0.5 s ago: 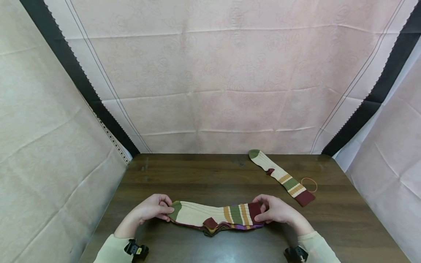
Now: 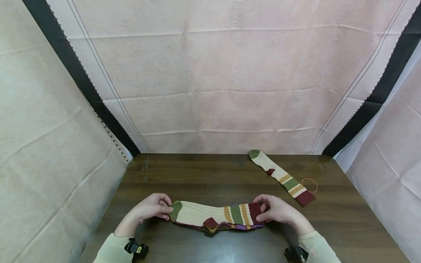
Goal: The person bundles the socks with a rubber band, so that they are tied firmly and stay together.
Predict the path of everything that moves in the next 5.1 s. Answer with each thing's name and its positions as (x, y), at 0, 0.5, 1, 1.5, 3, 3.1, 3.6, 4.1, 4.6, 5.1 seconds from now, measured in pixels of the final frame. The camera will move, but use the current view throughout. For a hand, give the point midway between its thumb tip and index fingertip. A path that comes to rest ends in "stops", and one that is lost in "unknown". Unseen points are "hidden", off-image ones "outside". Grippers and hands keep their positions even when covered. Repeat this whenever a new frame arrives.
cream striped sock with green toe and maroon cuff: (280, 175) (280, 175) (280, 175) (277, 174) (259, 188) (259, 189) (248, 188) stops
left hand: (171, 208) (169, 195) (169, 190) (171, 188) (186, 184) (187, 184) (195, 180) (210, 176) (217, 175) (216, 177)
right hand: (254, 212) (257, 198) (270, 171) (273, 166) (250, 178) (249, 180) (248, 187) stops

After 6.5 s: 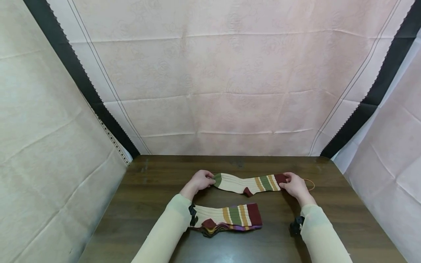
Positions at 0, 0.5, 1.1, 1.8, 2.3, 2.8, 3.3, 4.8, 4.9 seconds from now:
cream striped sock with green toe and maroon cuff: (249, 185) (249, 185) (249, 186) (249, 186) (242, 183) (232, 181) (224, 190) (212, 211) (212, 212)
left hand: (214, 180) (214, 180) (214, 180) (214, 180) (207, 177) (195, 174) (185, 179) (172, 196) (172, 198)
right hand: (281, 179) (281, 182) (281, 182) (279, 180) (274, 175) (268, 173) (262, 179) (251, 200) (250, 201)

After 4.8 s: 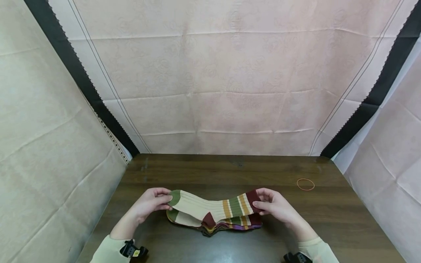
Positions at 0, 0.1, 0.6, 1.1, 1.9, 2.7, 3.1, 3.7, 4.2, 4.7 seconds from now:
cream striped sock with green toe and maroon cuff: (212, 210) (212, 211) (211, 213) (211, 214) (222, 210) (207, 211) (207, 210) (200, 209) stops
stack of multicolored socks: (213, 229) (213, 229) (213, 229) (213, 229) (215, 226) (210, 216) (211, 216) (215, 220) stops
left hand: (172, 196) (172, 197) (171, 203) (171, 208) (228, 209) (240, 221) (236, 215) (234, 211) stops
right hand: (251, 199) (250, 201) (248, 208) (250, 210) (249, 214) (247, 198) (248, 196) (264, 189) (298, 183) (299, 188)

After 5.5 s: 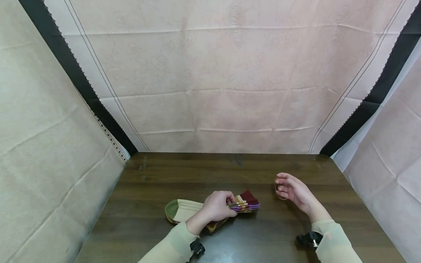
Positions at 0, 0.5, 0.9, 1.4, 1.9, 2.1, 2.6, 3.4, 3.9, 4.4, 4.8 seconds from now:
stack of multicolored socks: (214, 222) (214, 222) (214, 222) (214, 225) (214, 226) (214, 225) (214, 216) (212, 205) (213, 207) (215, 211) (217, 218)
orange rubber band: (278, 191) (268, 198) (262, 203) (245, 205) (239, 210) (239, 209) (233, 199) (230, 190) (226, 183) (241, 190) (248, 199)
left hand: (234, 210) (234, 210) (235, 210) (235, 212) (237, 209) (234, 208) (227, 191) (216, 179) (217, 179) (225, 189) (233, 201)
right hand: (278, 178) (269, 194) (257, 202) (241, 204) (235, 207) (237, 205) (230, 201) (239, 190) (241, 182) (245, 181) (245, 188)

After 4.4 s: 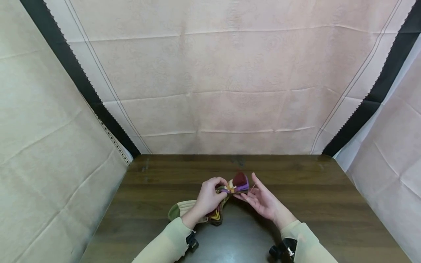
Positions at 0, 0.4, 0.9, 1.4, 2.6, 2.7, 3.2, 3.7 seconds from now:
stack of multicolored socks: (216, 212) (218, 219) stops
orange rubber band: (242, 191) (249, 200) (244, 206) (246, 202) (238, 213) stops
left hand: (226, 189) (235, 201) (237, 207) (234, 211) (233, 215) stops
right hand: (247, 182) (246, 188) (243, 197) (240, 200) (237, 202) (237, 203) (240, 203) (237, 206)

